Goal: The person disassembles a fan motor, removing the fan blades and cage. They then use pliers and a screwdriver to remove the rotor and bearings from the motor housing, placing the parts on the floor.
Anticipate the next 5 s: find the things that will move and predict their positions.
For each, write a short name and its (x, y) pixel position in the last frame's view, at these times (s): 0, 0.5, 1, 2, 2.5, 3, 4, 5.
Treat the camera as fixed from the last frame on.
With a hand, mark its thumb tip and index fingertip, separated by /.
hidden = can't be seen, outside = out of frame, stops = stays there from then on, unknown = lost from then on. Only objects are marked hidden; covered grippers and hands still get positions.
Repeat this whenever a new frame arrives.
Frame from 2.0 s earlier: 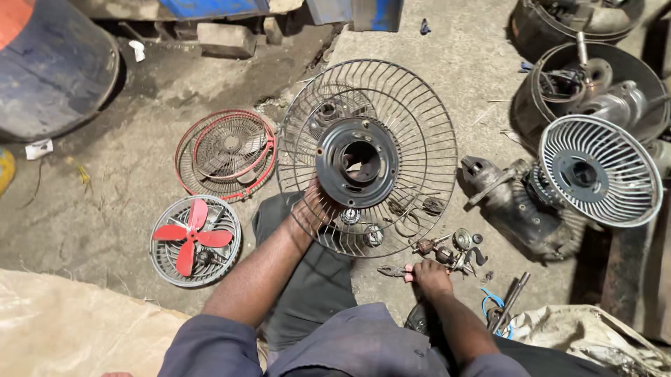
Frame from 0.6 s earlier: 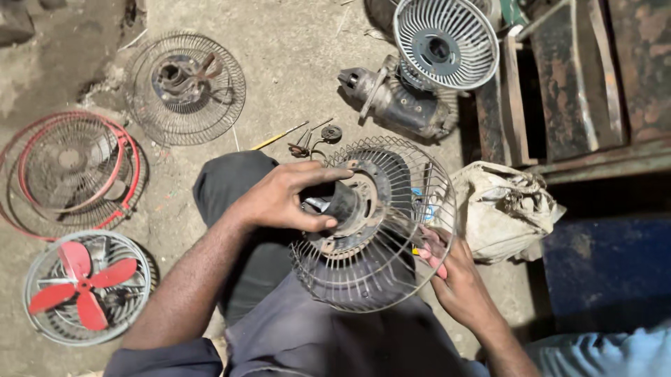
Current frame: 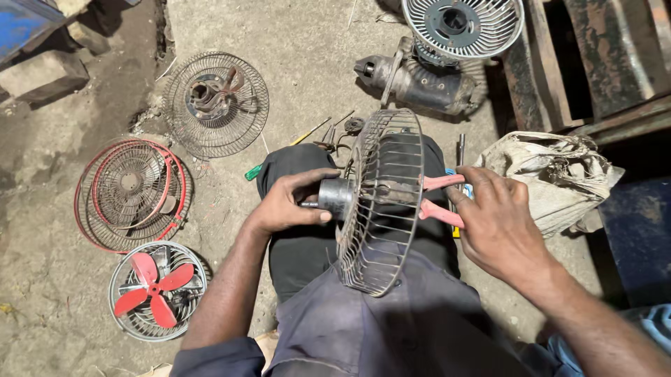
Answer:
dark wire fan cage: (382, 201) (387, 196) (395, 191) (382, 184) (380, 178) (363, 185) (378, 194) (382, 193)
black flanged motor housing: (342, 198) (345, 199) (354, 191) (339, 179) (331, 175) (314, 181) (338, 191) (336, 190)
pink-handled pliers: (421, 196) (430, 194) (435, 186) (434, 182) (430, 178) (412, 175) (423, 186) (434, 181)
small silver wrench: (310, 205) (316, 210) (285, 210) (339, 178) (331, 174) (321, 189) (304, 189) (337, 213)
left hand: (327, 221)/(334, 174) (337, 225)/(335, 168) (289, 217)/(286, 199) (351, 227)/(341, 184) (343, 206)/(338, 180) (331, 206)/(322, 188) (289, 180)/(290, 180) (347, 262)/(346, 254)
right hand: (472, 216)/(454, 187) (467, 215)/(456, 183) (460, 203)/(433, 186) (460, 202)/(427, 167) (461, 203)/(437, 158) (451, 189)/(427, 147) (440, 200)/(432, 166) (470, 204)/(437, 168)

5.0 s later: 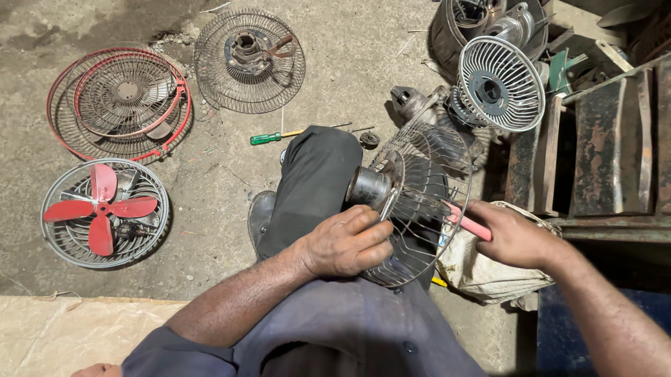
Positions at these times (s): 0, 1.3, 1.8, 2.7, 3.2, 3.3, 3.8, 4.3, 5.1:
dark wire fan cage: (417, 205) (414, 202) (403, 201) (404, 201) (408, 199) (407, 200) (406, 200) (391, 189) (271, 139)
black flanged motor housing: (375, 188) (385, 185) (368, 203) (373, 187) (373, 176) (372, 175) (375, 185) (371, 192) (274, 141)
pink-handled pliers: (453, 214) (456, 211) (446, 198) (451, 192) (449, 200) (450, 202) (456, 200) (437, 189) (338, 204)
small silver wrench: (388, 205) hidden (398, 125) (359, 140) (384, 219) (383, 220) (377, 130) (369, 161) (241, 118)
left hand: (380, 252)/(387, 243) (395, 189)/(417, 166) (402, 132)/(389, 139) (367, 131)/(367, 142) (381, 212)/(387, 196) (381, 214)/(387, 196) (383, 120)/(381, 122) (369, 168)/(364, 173) (250, 121)/(257, 114)
right hand: (479, 244)/(458, 204) (484, 241)/(475, 194) (465, 213)/(482, 180) (479, 215)/(479, 191) (480, 233)/(463, 199) (480, 235)/(462, 200) (478, 218)/(483, 199) (461, 223)/(454, 195) (354, 219)/(356, 214)

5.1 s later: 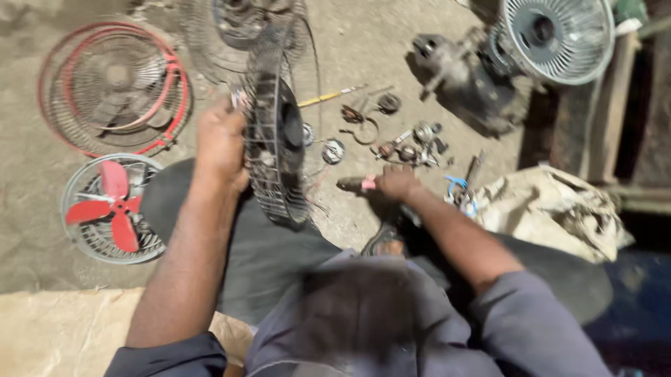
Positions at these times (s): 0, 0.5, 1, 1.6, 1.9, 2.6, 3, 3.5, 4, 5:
dark wire fan cage: (279, 124) (337, 163) (435, 225) (440, 221) (446, 215) (450, 223) stops
black flanged motor housing: (283, 126) (341, 161) (414, 207) (414, 209) (415, 210) (419, 218) (422, 220) stops
pink-handled pliers: (363, 184) (335, 251) stops
small silver wrench: (240, 102) (298, 132) (337, 149) (382, 169) (384, 165) (388, 167) (387, 167) (393, 164) stops
left hand: (251, 105)/(260, 94) (312, 140)/(323, 136) (387, 182)/(400, 183) (389, 179)/(396, 186) (392, 178)/(402, 182) (405, 176)/(413, 181) (401, 178)/(415, 183) (403, 178)/(419, 182) (410, 188)/(417, 186) (407, 186)/(414, 185)
right hand: (381, 190)/(383, 184) (367, 156)/(368, 142) (419, 197)/(426, 182) (404, 195)/(427, 182) (416, 202)/(426, 186) (428, 205)/(425, 199) (440, 206)/(434, 191) (432, 197)/(444, 184) (431, 205)/(429, 192) (425, 194)/(438, 186)

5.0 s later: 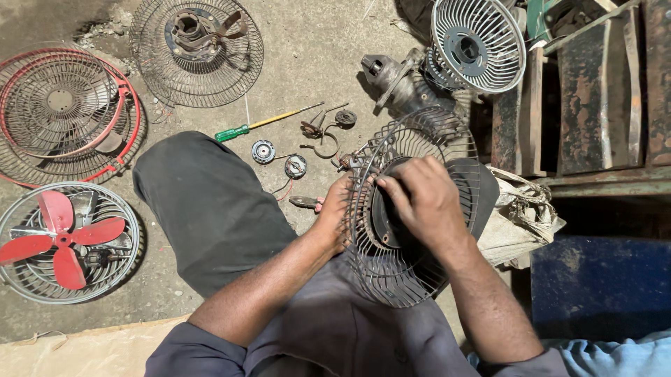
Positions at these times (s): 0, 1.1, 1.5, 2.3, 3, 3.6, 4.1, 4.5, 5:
dark wire fan cage: (411, 207) (407, 206) (409, 206) (419, 207) (408, 210) (404, 213) (402, 212) stops
left hand: (368, 180)/(374, 179) (365, 184)/(373, 181) (364, 178)/(371, 179) (372, 181)/(378, 180) (362, 181)/(374, 185) (346, 185)/(361, 186) (350, 187)/(359, 187) (347, 187)/(356, 187) (343, 182)/(349, 182)
right hand: (384, 182)/(393, 173) (422, 170)/(417, 161) (385, 180)/(393, 169) (390, 178)/(403, 177) (393, 205)/(412, 189) (370, 190)/(377, 173) (371, 189)/(377, 178) (365, 194)/(368, 180) (450, 165)/(450, 163)

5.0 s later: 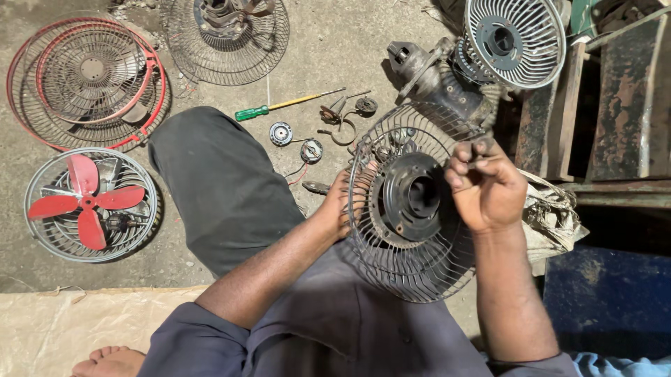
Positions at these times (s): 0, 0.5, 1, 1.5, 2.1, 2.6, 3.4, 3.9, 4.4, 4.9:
dark wire fan cage: (417, 203) (418, 196) (316, 145) outside outside outside (90, 173) stops
black flanged motor housing: (411, 197) (417, 192) (503, 159) (462, 143) (431, 167) (398, 167) (347, 171) (340, 168) (336, 164) (329, 162)
pink-handled pliers: (318, 188) (318, 188) (318, 188) (318, 188) (318, 188) (318, 188) (318, 188) (338, 170) (338, 198) (338, 198)
small silver wrench: hidden hidden hidden hidden outside (131, 94) (275, 109) (282, 146) (288, 173) (293, 125)
left hand: (361, 169)/(367, 170) (362, 161)/(383, 177) (280, 105)/(289, 131) outside (10, 92)/outside outside (265, 119)/(267, 122) (323, 193)/(320, 186) (296, 180)/(294, 190) (300, 129)/(293, 135)
right hand: (478, 160)/(479, 158) (419, 203)/(425, 198) (547, 157)/(525, 131) (482, 136)/(466, 118) (454, 163)/(440, 150) (418, 164)/(408, 159) (354, 162)/(352, 169) (350, 160)/(348, 168) (338, 154)/(341, 161) (334, 159)/(340, 168)

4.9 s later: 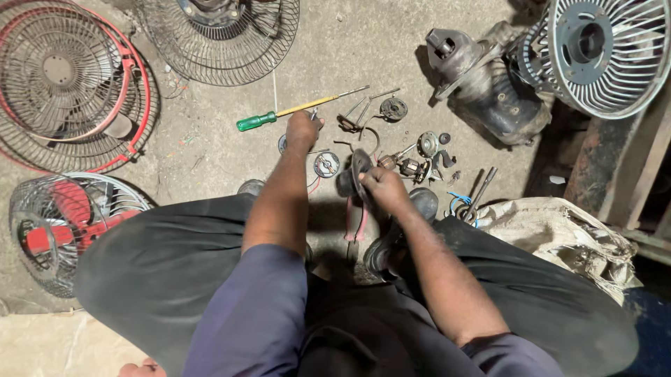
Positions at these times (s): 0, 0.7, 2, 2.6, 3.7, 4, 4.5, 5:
black flanged motor housing: (354, 178) (344, 171) (293, 130) (371, 159) (342, 246) (334, 208) (352, 218) (339, 217)
small silver wrench: (313, 114) (256, 140) (258, 164) stops
left hand: (322, 120)/(313, 125) (258, 142)/(252, 139) (275, 120)/(289, 115) (366, 148)/(371, 118) (341, 236)/(344, 238) (348, 206)/(320, 189) (364, 220)/(341, 199) (307, 176)/(306, 174)
right hand: (361, 177)/(367, 185) (351, 169)/(355, 176) (327, 144)/(329, 132) (374, 207)/(382, 177) (351, 222)/(353, 243) (379, 193)/(383, 189) (491, 209)/(506, 187) (531, 206)/(550, 189)

